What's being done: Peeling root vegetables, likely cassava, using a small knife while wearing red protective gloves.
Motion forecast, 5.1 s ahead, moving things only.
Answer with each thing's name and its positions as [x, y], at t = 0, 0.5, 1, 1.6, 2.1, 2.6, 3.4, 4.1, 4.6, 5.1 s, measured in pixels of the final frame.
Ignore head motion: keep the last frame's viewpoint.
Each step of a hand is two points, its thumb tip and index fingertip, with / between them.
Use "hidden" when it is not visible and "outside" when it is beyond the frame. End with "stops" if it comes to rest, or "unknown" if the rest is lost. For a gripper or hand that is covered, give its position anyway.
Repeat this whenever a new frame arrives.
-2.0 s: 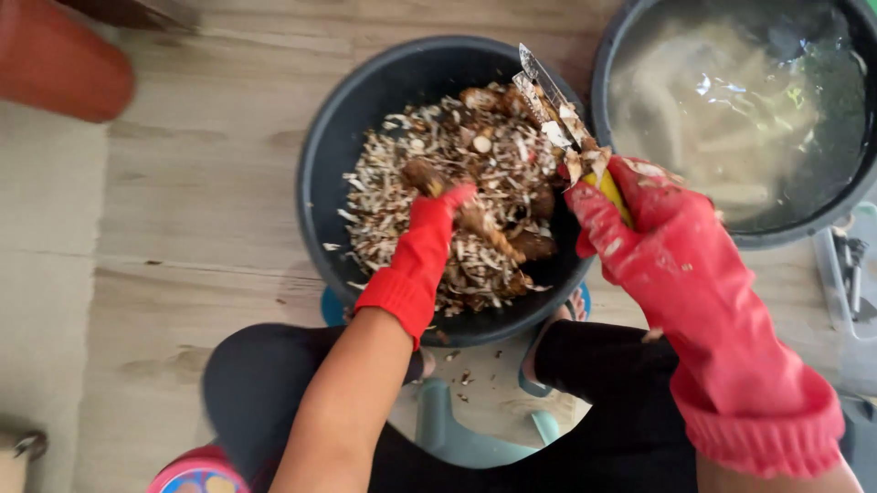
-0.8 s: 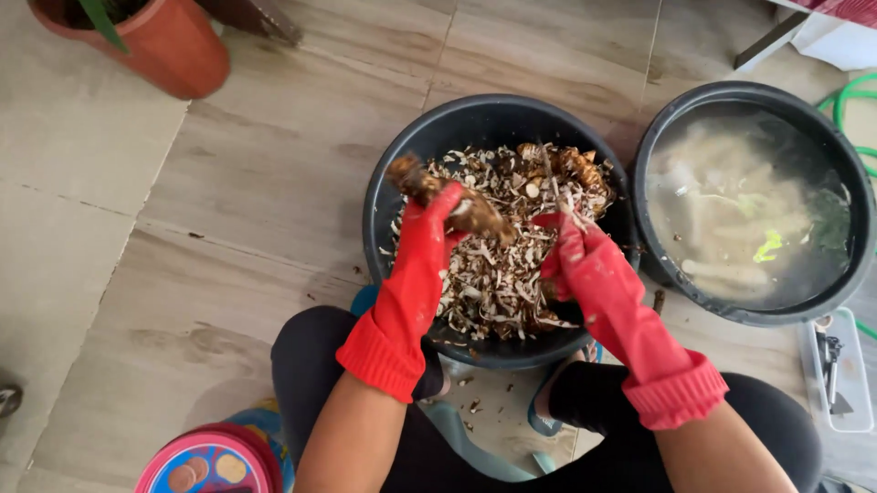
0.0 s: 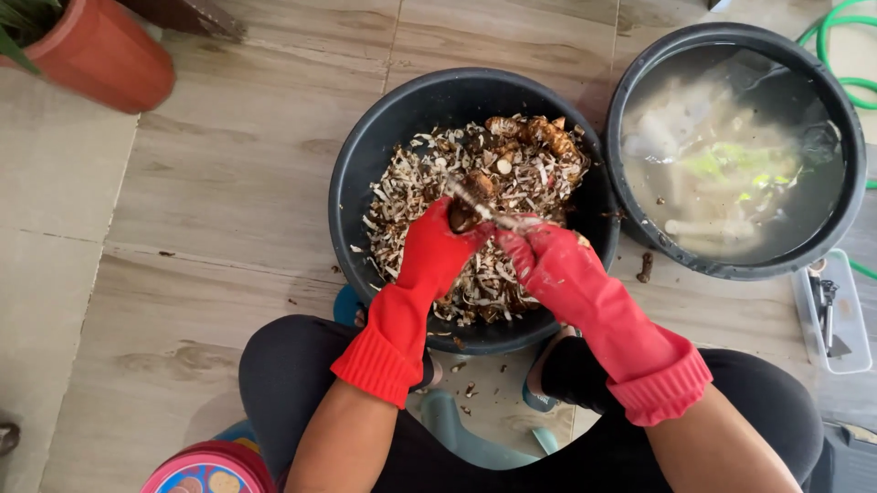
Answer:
long brown root vegetable: [465, 218] [458, 231] [461, 238] [458, 218] [456, 225] [456, 233] [460, 231] [445, 211] [466, 248] [472, 240]
yellow-handled peeling knife: [503, 220] [498, 209] [508, 208] [583, 220] [496, 205] [528, 201] [517, 181] [454, 243] [491, 192] [503, 179]
left hand: [497, 227]/[472, 224] [494, 230]/[475, 214] [500, 244]/[480, 211] [482, 230]/[464, 195] [483, 240]/[463, 198] [481, 250]/[474, 198] [476, 251]/[475, 200] [420, 172]/[454, 188] [459, 204]/[472, 207] [464, 202]/[476, 193]
right hand: [503, 238]/[511, 235] [505, 229]/[515, 269] [515, 226]/[511, 263] [506, 218]/[496, 241] [494, 219]/[498, 257] [543, 188]/[498, 240] [524, 214]/[528, 193] [474, 262]/[477, 235] [499, 225]/[506, 217] [504, 218]/[512, 213]

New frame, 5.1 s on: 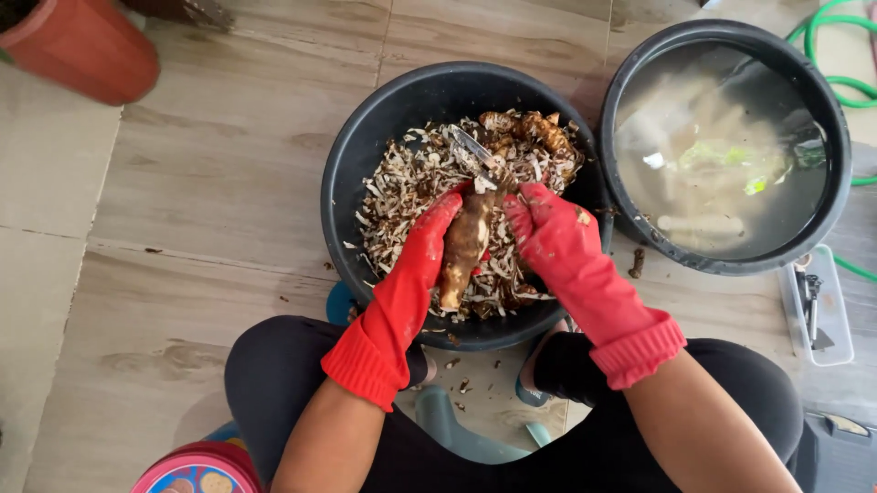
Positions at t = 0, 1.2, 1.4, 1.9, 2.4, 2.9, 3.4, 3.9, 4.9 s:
long brown root vegetable: [467, 237] [461, 228] [474, 244] [457, 229] [468, 238] [465, 235] [473, 245] [445, 215] [456, 243]
yellow-handled peeling knife: [499, 175] [472, 223] [498, 184] [480, 207] [490, 198] [524, 174] [482, 198] [487, 205] [474, 209]
left hand: [460, 198]/[471, 189] [445, 200]/[453, 203] [461, 199]/[476, 206] [442, 194]/[453, 181] [459, 209]/[468, 195] [455, 200]/[478, 216] [471, 202]/[475, 190] [427, 177]/[448, 179] [444, 211]/[448, 205]
right hand: [500, 214]/[508, 209] [486, 246]/[488, 225] [484, 249]/[488, 233] [503, 233]/[498, 237] [491, 230]/[497, 232] [517, 208]/[509, 226] [492, 217]/[502, 215] [499, 229]/[497, 250] [491, 231]/[499, 240]

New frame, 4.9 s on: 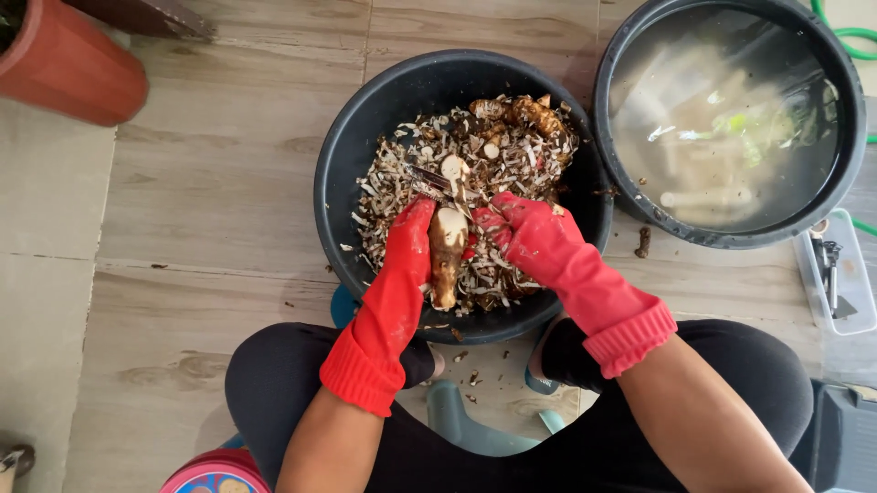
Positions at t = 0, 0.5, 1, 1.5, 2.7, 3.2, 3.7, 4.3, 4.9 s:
long brown root vegetable: [448, 236] [430, 236] [425, 218] [441, 228] [440, 229] [443, 231] [429, 221] [439, 227] [439, 223]
yellow-handled peeling knife: [463, 200] [529, 162] [440, 235] [450, 217] [454, 207] [492, 157] [454, 221] [468, 197] [503, 151]
left hand: [432, 205]/[438, 198] [405, 193]/[451, 204] [409, 211]/[433, 186] [425, 193]/[431, 177] [410, 193]/[436, 184] [433, 210]/[453, 204] [410, 178]/[420, 165] [422, 199]/[424, 178] [420, 186]/[452, 182]
right hand: [482, 221]/[491, 229] [509, 177]/[510, 195] [468, 252]/[470, 244] [491, 214]/[492, 218] [477, 230]/[475, 210] [503, 208]/[502, 203] [479, 243]/[482, 249] [483, 224]/[491, 228] [506, 179]/[510, 209]

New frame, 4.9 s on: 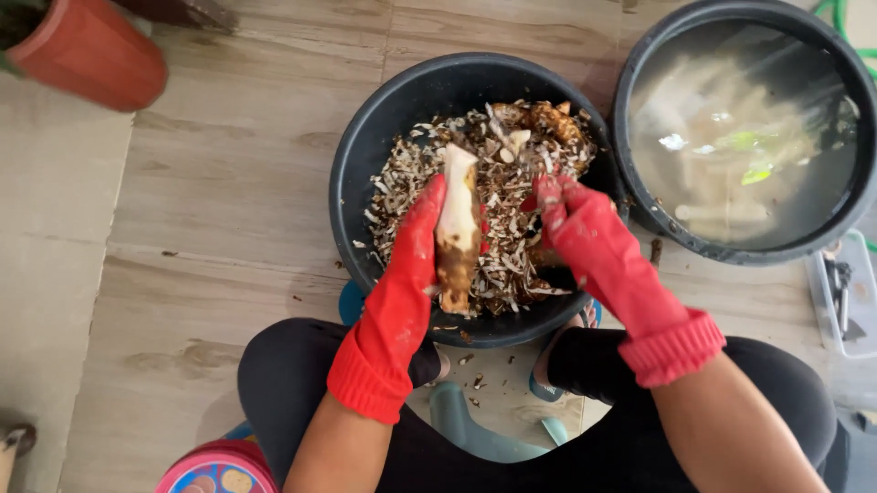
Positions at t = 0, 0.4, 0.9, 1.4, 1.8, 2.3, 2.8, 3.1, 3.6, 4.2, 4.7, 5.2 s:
long brown root vegetable: [458, 227] [440, 213] [457, 232] [466, 234] [440, 220] [455, 227] [454, 229] [432, 211] [452, 224] [477, 248] [464, 237] [430, 212]
yellow-handled peeling knife: [523, 157] [457, 240] [465, 230] [474, 213] [474, 225] [485, 198] [523, 151] [453, 239] [465, 220] [511, 157] [487, 187] [464, 239]
left hand: [442, 189]/[472, 187] [418, 181]/[451, 186] [407, 227]/[472, 226] [448, 201]/[458, 180] [424, 184]/[430, 160] [439, 197]/[444, 169] [438, 201]/[463, 183] [439, 199]/[467, 184] [432, 216]/[466, 231] [465, 206]/[480, 192] [473, 215]/[476, 220] [400, 193]/[400, 179]
right hand: [526, 186]/[527, 216] [488, 243]/[494, 252] [496, 252]/[486, 256] [501, 237]/[504, 249] [498, 239]/[506, 261] [498, 216]/[500, 232] [519, 183]/[510, 203] [489, 243]/[482, 239] [486, 242]/[486, 242] [511, 214]/[509, 222] [504, 207]/[507, 203] [487, 255]/[489, 254]

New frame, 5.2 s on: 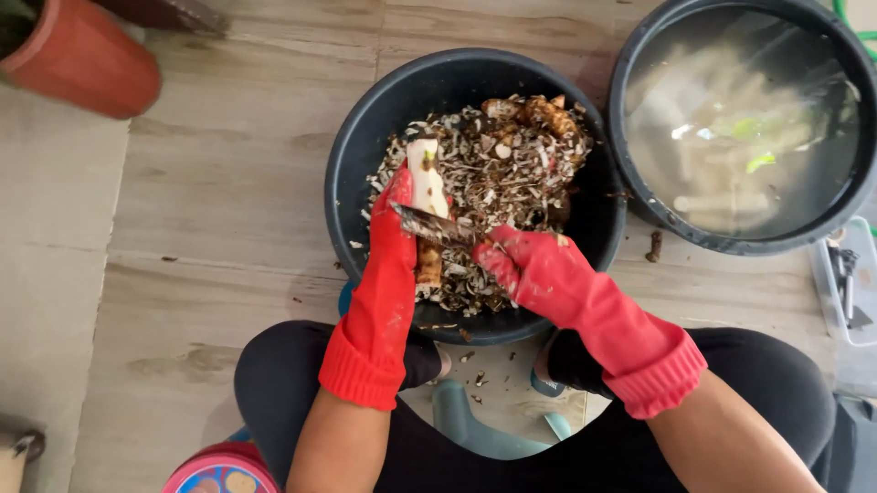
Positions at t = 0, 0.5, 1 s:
long brown root vegetable: [428, 210] [452, 224] [457, 224]
yellow-handled peeling knife: [460, 236] [478, 203] [476, 203]
left hand: [397, 190]/[397, 176] [435, 199]/[441, 178] [442, 201]/[443, 176]
right hand: [483, 252]/[486, 250] [490, 235]/[491, 237] [490, 222]/[499, 213]

